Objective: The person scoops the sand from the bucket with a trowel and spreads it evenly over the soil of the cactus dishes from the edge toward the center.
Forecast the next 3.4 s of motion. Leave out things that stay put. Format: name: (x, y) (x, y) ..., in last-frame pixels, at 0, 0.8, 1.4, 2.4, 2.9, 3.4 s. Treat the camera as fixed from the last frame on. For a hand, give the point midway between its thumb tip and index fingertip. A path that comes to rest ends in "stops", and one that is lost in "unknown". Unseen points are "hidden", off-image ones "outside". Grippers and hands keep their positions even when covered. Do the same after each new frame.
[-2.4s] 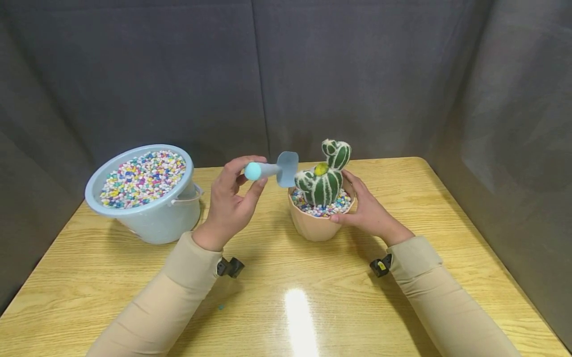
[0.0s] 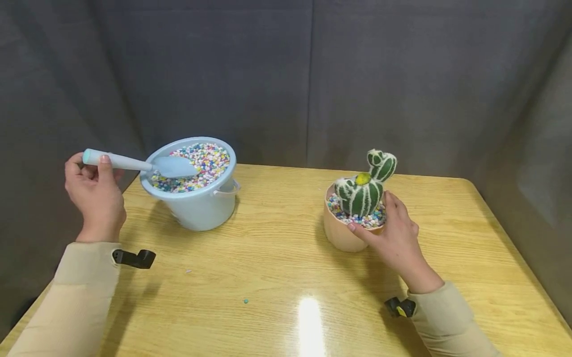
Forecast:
light blue plastic trowel: (143, 166) (169, 168) (147, 169) (149, 165) (167, 161) (214, 164)
left hand: (115, 156) (143, 165) (114, 163) (112, 164) (130, 158) (172, 156)

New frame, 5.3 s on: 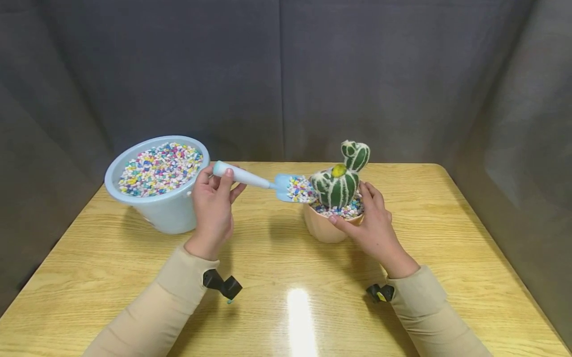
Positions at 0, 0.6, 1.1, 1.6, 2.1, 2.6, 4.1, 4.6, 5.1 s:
light blue plastic trowel: (266, 183) (268, 182) (271, 180) (272, 179) (271, 178) (271, 178) (271, 175) (275, 173) (278, 172)
left hand: (233, 167) (238, 166) (242, 164) (244, 164) (244, 163) (245, 163) (246, 160) (251, 159) (256, 159)

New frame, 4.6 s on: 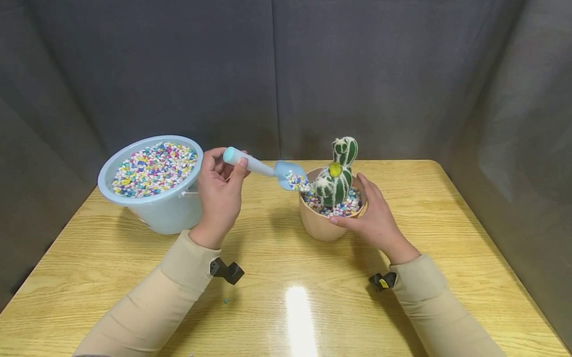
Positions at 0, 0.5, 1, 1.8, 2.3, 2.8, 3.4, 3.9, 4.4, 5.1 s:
light blue plastic trowel: (270, 172) (272, 171) (278, 170) (277, 171) (276, 168) (282, 167) (290, 168) (296, 172) (285, 164) (253, 161)
left hand: (245, 158) (251, 157) (258, 157) (256, 160) (258, 158) (267, 161) (280, 167) (291, 175) (270, 164) (219, 154)

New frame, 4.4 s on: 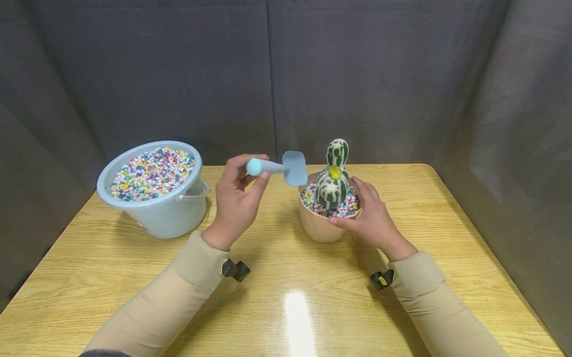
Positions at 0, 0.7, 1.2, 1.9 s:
light blue plastic trowel: (281, 168) (249, 165) (229, 159) (191, 155)
left hand: (267, 167) (216, 158) (190, 155) (153, 153)

